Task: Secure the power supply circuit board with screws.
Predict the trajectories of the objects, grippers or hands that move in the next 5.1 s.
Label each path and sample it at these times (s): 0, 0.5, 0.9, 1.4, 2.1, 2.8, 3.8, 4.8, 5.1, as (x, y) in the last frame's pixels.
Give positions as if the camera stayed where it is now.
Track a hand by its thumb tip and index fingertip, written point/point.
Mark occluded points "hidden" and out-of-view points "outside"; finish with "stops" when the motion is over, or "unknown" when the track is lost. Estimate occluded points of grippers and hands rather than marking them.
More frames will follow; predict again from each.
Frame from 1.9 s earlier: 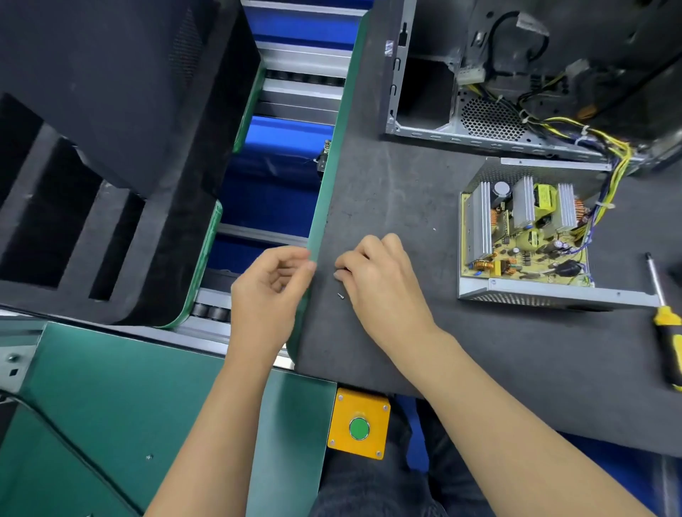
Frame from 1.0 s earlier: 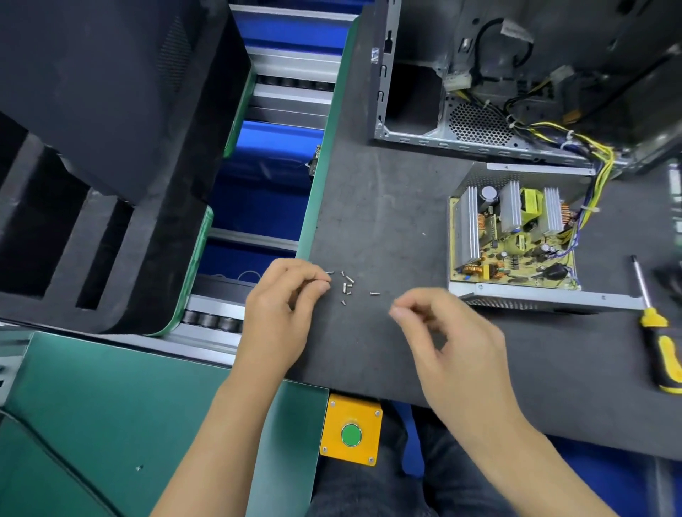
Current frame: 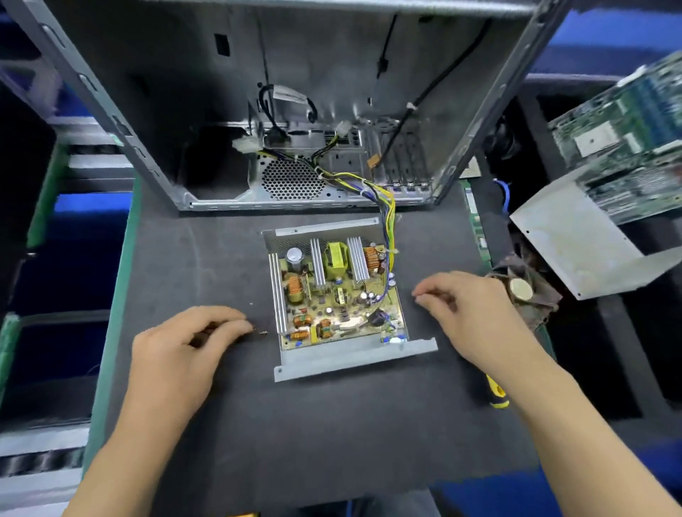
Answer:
yellow and black screwdriver: (494, 386) (477, 341) (503, 278) (483, 293) (486, 299) (494, 258) (516, 266) (472, 290) (457, 295)
small silver screw: (413, 297) (422, 310) stops
small silver screw: hidden (271, 290) (361, 254) (373, 259) (370, 276) (398, 279) (424, 295) (412, 321) (409, 324)
left hand: (241, 324)/(246, 327) (264, 296)/(266, 285) (356, 261)/(372, 251) (367, 266)/(378, 251) (360, 279)/(381, 266) (392, 283)/(392, 257) (363, 257)/(372, 250) (369, 299)/(379, 277) (378, 296)/(387, 277)
right hand: (420, 298)/(411, 296) (458, 384)/(483, 347) (511, 307)/(509, 278) (515, 318)/(492, 295) (545, 300)/(475, 292) (504, 245)/(477, 248) (519, 244)/(511, 253) (441, 289)/(461, 286) (414, 305)/(447, 294)

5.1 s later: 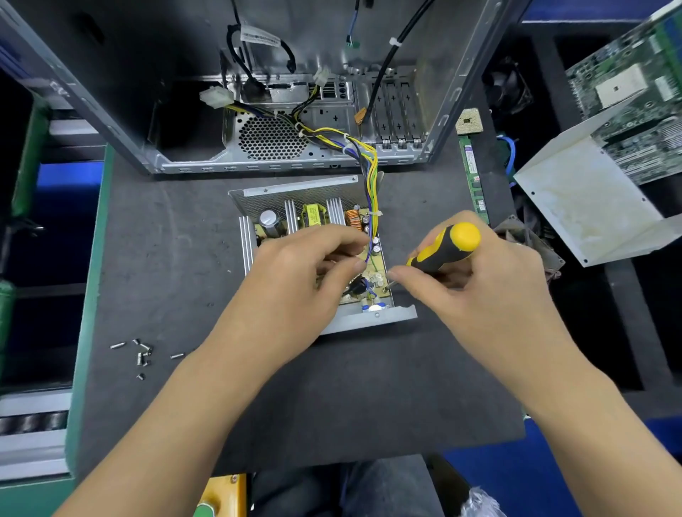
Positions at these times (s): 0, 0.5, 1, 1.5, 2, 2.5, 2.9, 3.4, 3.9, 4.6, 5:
yellow and black screwdriver: (432, 256) (429, 252) (415, 276) (404, 267) (406, 269) (420, 267) (419, 279) (412, 273) (404, 265) (419, 264) (418, 272)
left hand: (355, 261)/(365, 241) (388, 279)/(395, 265) (359, 274)/(356, 271) (347, 263)/(344, 277) (347, 265)/(340, 275) (349, 261)/(345, 272) (351, 263)/(345, 273) (347, 260)/(343, 273) (369, 232)/(374, 238) (384, 258)/(380, 274) (396, 212)/(405, 212)
right hand: (388, 269)/(428, 258) (368, 282)/(431, 258) (371, 256)/(422, 228) (420, 261)/(398, 241) (403, 249)/(414, 248) (429, 239)/(439, 239) (424, 247)/(453, 259) (407, 257)/(420, 241) (407, 248)/(396, 232) (413, 262)/(422, 226) (421, 265)/(412, 246)

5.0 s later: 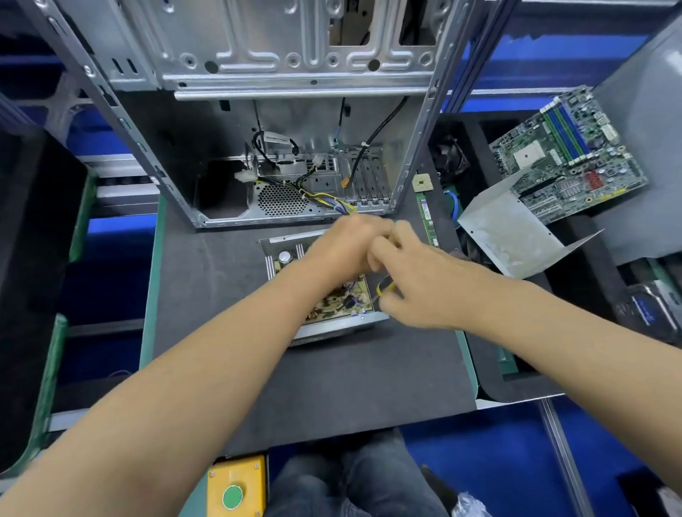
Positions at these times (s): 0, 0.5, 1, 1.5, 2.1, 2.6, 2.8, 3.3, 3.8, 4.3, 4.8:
yellow and black screwdriver: (385, 287) (380, 283) (384, 287) (387, 285) (387, 292) (377, 290) (385, 283) (393, 276) (330, 286) (328, 291) (315, 281)
small silver screw: hidden (232, 273) (241, 305) (255, 308) (258, 308) (258, 306) (260, 308) (253, 299) (252, 296) (256, 301) (245, 307)
left hand: (371, 250)/(377, 250) (229, 272)/(239, 267) (241, 306)/(245, 301) (252, 309)/(256, 301) (255, 307)/(257, 302) (256, 306)/(259, 301) (258, 309)/(260, 302) (252, 300)/(257, 294) (257, 297)/(260, 286) (261, 304)/(261, 294) (251, 311)/(252, 297)
right hand: (386, 282)/(381, 271) (375, 272)/(379, 269) (373, 271)/(408, 273) (387, 285)/(385, 273) (378, 273)/(411, 278) (371, 279)/(392, 275) (389, 277)/(387, 265) (379, 260)/(407, 267) (342, 269)/(345, 290) (336, 270)/(344, 294) (334, 272)/(341, 260)

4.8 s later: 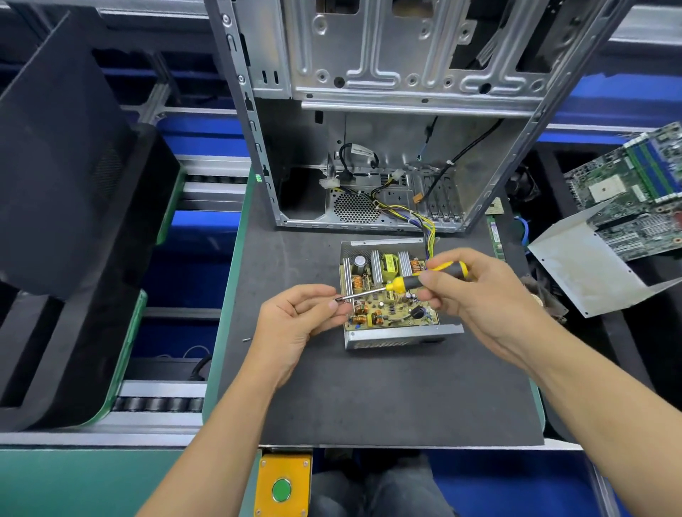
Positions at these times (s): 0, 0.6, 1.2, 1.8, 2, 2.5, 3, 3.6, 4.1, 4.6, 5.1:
yellow and black screwdriver: (400, 285) (390, 275) (382, 288) (374, 296) (371, 297) (370, 298) (361, 287) (360, 291) hidden hidden hidden
small silver screw: (339, 300) (340, 307) (346, 322) (343, 323) (343, 323) (345, 323) hidden hidden hidden hidden hidden
small silver screw: (331, 317) (331, 317) (331, 317) (331, 317) (331, 317) (331, 317) (331, 317) (331, 317) (331, 317) (331, 317) (317, 307)
left hand: (334, 306)/(336, 293) (337, 312)/(337, 299) (317, 317)/(321, 306) (337, 338)/(342, 315) (337, 340)/(342, 317) (338, 338)/(344, 319) (342, 332)/(345, 317) (345, 333)/(343, 321) (337, 331)/(334, 320) (291, 323)/(290, 318) (321, 305)/(325, 306)
right hand: (420, 278)/(427, 268) (394, 261)/(398, 270) (378, 285)/(387, 284) (365, 305)/(372, 303) (364, 304)/(371, 302) (360, 307)/(372, 303) (347, 298)/(356, 278) (355, 286)/(364, 275) (359, 289)/(349, 288) (338, 294)/(350, 276) (339, 291)/(347, 279)

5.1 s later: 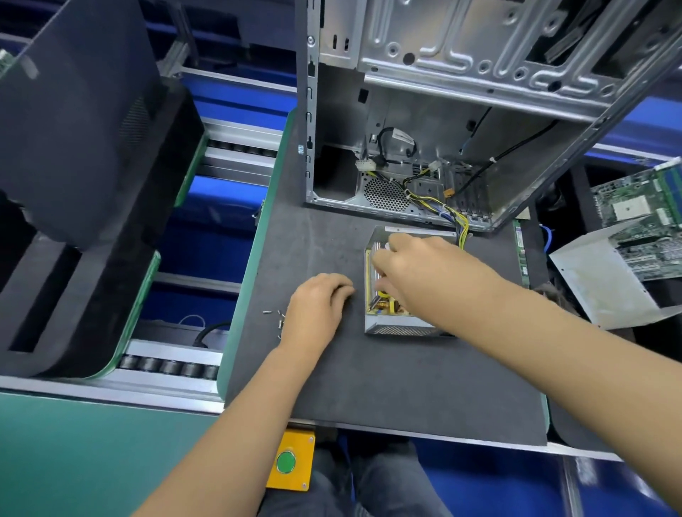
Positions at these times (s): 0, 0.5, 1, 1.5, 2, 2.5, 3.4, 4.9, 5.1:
yellow and black screwdriver: hidden (386, 296) (393, 289) (389, 294) (387, 289) (391, 294) (404, 296) (430, 281) (423, 282)
small silver screw: (341, 288) (329, 277) (342, 283) (343, 282) (344, 280) (343, 284) (350, 287) (359, 285) (362, 282)
left hand: (345, 287)/(348, 289) (319, 278)/(328, 278) (338, 287)/(340, 280) (338, 285)/(340, 280) (338, 283)/(342, 279) (339, 286)/(341, 281) (346, 290)/(348, 282) (349, 287)/(357, 284) (352, 282)/(359, 279)
right hand: (376, 274)/(385, 264) (377, 286)/(393, 268) (414, 288)/(401, 281) (378, 274)/(403, 266) (392, 289)/(389, 276) (382, 280)/(409, 270) (413, 302)/(409, 286) (469, 249)/(478, 288) (464, 255)/(465, 293)

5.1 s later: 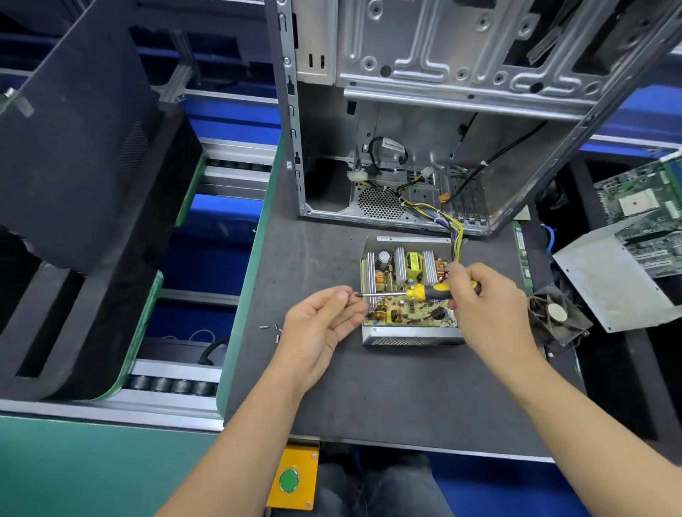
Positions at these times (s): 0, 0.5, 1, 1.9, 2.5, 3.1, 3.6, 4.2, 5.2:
yellow and black screwdriver: (417, 292) (411, 287) (401, 250) (396, 221) (385, 230) (379, 230) (379, 230) (370, 235) (367, 235)
small silver screw: (354, 294) (354, 291) (348, 258) (357, 237) hidden hidden hidden hidden hidden
left hand: (346, 295)/(352, 291) (348, 293)/(354, 288) (345, 264)/(349, 257) (373, 275)/(355, 246) (377, 280)/(353, 245) (376, 286)/(351, 248) (376, 286)/(351, 248) (379, 283)/(354, 248) (378, 283)/(355, 253)
right hand: (456, 262)/(459, 301) (448, 254)/(449, 294) (425, 237)/(436, 236) (395, 214)/(411, 206) (372, 235)/(383, 226) (371, 234)/(380, 225) (369, 233)/(381, 224) (364, 229)/(372, 223) (358, 222)/(378, 212)

